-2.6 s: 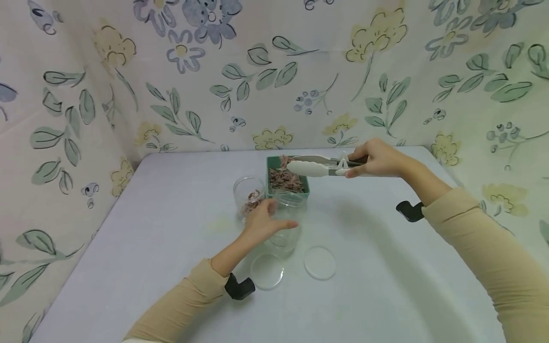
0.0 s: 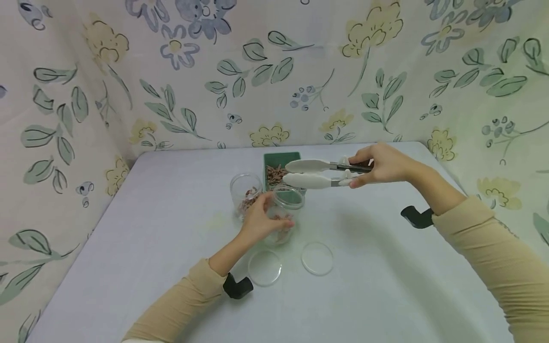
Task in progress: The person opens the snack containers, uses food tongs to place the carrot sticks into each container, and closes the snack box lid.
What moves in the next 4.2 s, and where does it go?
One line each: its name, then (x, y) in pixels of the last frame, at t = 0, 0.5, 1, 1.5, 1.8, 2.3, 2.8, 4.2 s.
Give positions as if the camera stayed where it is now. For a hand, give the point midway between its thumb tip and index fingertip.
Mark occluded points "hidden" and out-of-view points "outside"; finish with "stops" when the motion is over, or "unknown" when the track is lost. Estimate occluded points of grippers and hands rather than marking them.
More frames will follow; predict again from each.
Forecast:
white-tipped metal tongs: (329, 173) (329, 156) (309, 155) (306, 157) (307, 160) (309, 163) (312, 166) (332, 176)
clear plastic snack jar: (283, 217) (275, 223) (269, 224) (262, 222) (264, 224) (267, 224) (269, 224) (282, 218)
bunch of reddish snack sticks: (281, 227) (273, 235) (266, 237) (259, 234) (260, 236) (263, 239) (265, 238) (281, 229)
left hand: (281, 208) (274, 215) (268, 218) (259, 217) (261, 220) (264, 221) (266, 219) (281, 209)
right hand: (349, 176) (337, 157) (313, 152) (306, 160) (308, 162) (312, 167) (317, 169) (350, 176)

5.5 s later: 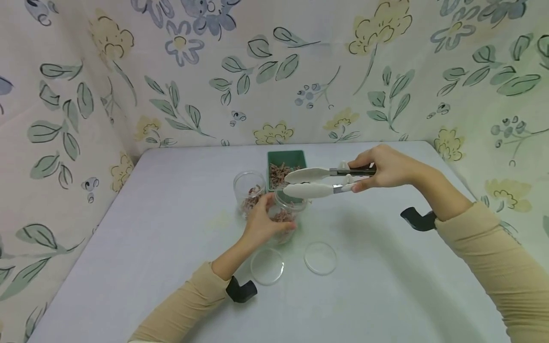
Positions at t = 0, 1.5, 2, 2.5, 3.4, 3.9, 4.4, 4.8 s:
white-tipped metal tongs: (335, 180) (308, 162) (304, 152) (306, 158) (311, 167) (314, 164) (324, 154) (333, 150)
bunch of reddish snack sticks: hidden hidden hidden hidden (279, 177) (279, 175) (280, 164) (285, 159)
right hand: (350, 179) (312, 169) (306, 156) (314, 161) (316, 168) (321, 166) (329, 157) (340, 151)

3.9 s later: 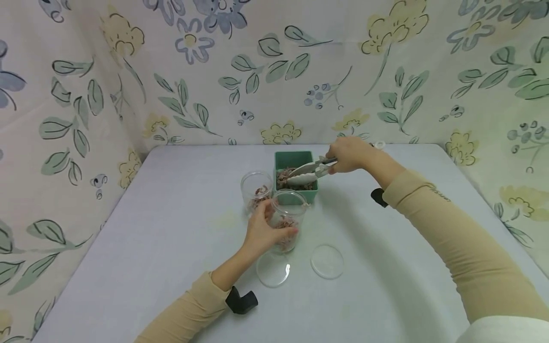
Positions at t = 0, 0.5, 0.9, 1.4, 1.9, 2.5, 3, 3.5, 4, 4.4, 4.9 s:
white-tipped metal tongs: (323, 166) (333, 156) (343, 153) (361, 166) (355, 168) (346, 163) (365, 157) (362, 167) (363, 165) (358, 164) (361, 139)
clear plastic snack jar: (287, 222) (288, 221) (293, 218) (296, 216) (295, 216) (295, 218) (295, 216) (296, 217) (296, 217) (296, 218) (308, 213)
bunch of reddish snack sticks: (287, 176) (288, 165) (294, 160) (301, 178) (298, 191) (294, 217) hidden hidden hidden hidden hidden
left hand: (285, 216) (286, 215) (293, 210) (295, 206) (296, 209) (296, 211) (293, 210) (296, 210) (295, 210) (297, 212) (309, 212)
right hand: (330, 168) (339, 159) (350, 154) (367, 164) (356, 168) (349, 163) (368, 155) (363, 168) (366, 167) (360, 162) (364, 149)

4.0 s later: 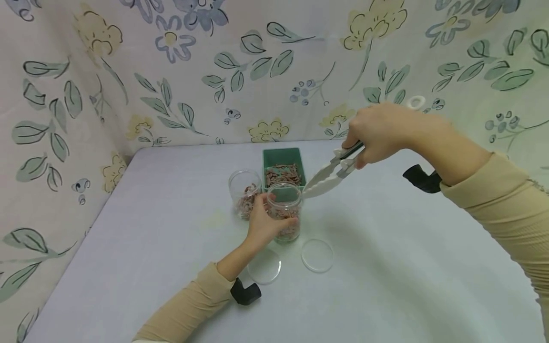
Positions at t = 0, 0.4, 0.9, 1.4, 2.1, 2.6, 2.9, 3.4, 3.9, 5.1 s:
white-tipped metal tongs: (347, 159) (342, 158) (345, 134) (324, 157) (352, 175) (353, 188) (350, 189) stops
clear plastic snack jar: (286, 213) (286, 214) (299, 210) (308, 206) stops
left hand: (284, 207) (286, 209) (298, 208) (303, 205) (263, 219) (216, 191) (216, 194) (223, 197) (233, 195) (247, 192)
right hand: (350, 161) (345, 156) (349, 143) (330, 159) (353, 180) (353, 190) (348, 195) (352, 197) (305, 210) (259, 261)

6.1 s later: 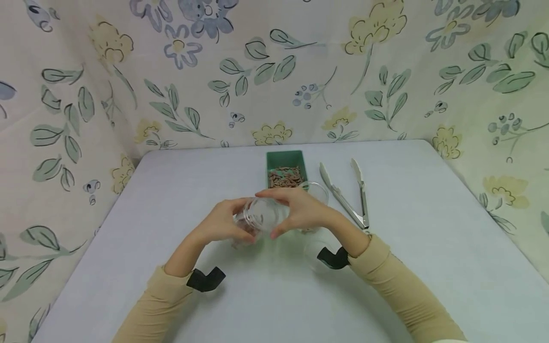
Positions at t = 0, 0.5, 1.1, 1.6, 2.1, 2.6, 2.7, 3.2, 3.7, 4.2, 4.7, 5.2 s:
clear plastic snack jar: (250, 223) (253, 227) (256, 222) (261, 218) (261, 216) (261, 210) (259, 208) (259, 208) (249, 205) stops
round clear plastic lid: (267, 214) (265, 217) (265, 210) (266, 202) (265, 203) (263, 198) (262, 196) (260, 196) (247, 192) stops
round clear plastic lid: (319, 255) (319, 255) (319, 255) (319, 255) (319, 255) (319, 255) (319, 255) (319, 255) (319, 255) (319, 255) (317, 254) (347, 222)
left hand: (256, 221) (260, 229) (260, 218) (264, 214) (263, 214) (263, 207) (262, 205) (261, 204) (249, 201) (248, 201) (245, 200) (244, 210)
right hand: (263, 217) (262, 222) (260, 209) (260, 192) (264, 201) (263, 196) (262, 194) (261, 193) (281, 208) (317, 258) (314, 261) (343, 224)

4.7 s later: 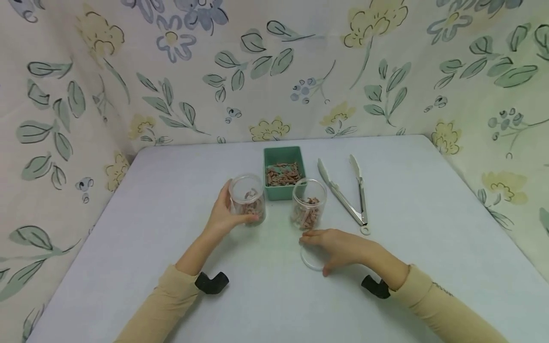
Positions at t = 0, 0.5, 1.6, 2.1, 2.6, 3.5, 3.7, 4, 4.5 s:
round clear plastic lid: (316, 252) (345, 220) (311, 190) (315, 196) (314, 196) (305, 187) (304, 187) (310, 195) (302, 185)
left hand: (242, 197) (241, 209) (306, 204) (309, 209) (304, 207) (304, 205) (304, 205) (309, 211) (304, 201)
right hand: (312, 258) (342, 222) (312, 189) (310, 198) (308, 195) (311, 177) (313, 182) (309, 191) (304, 184)

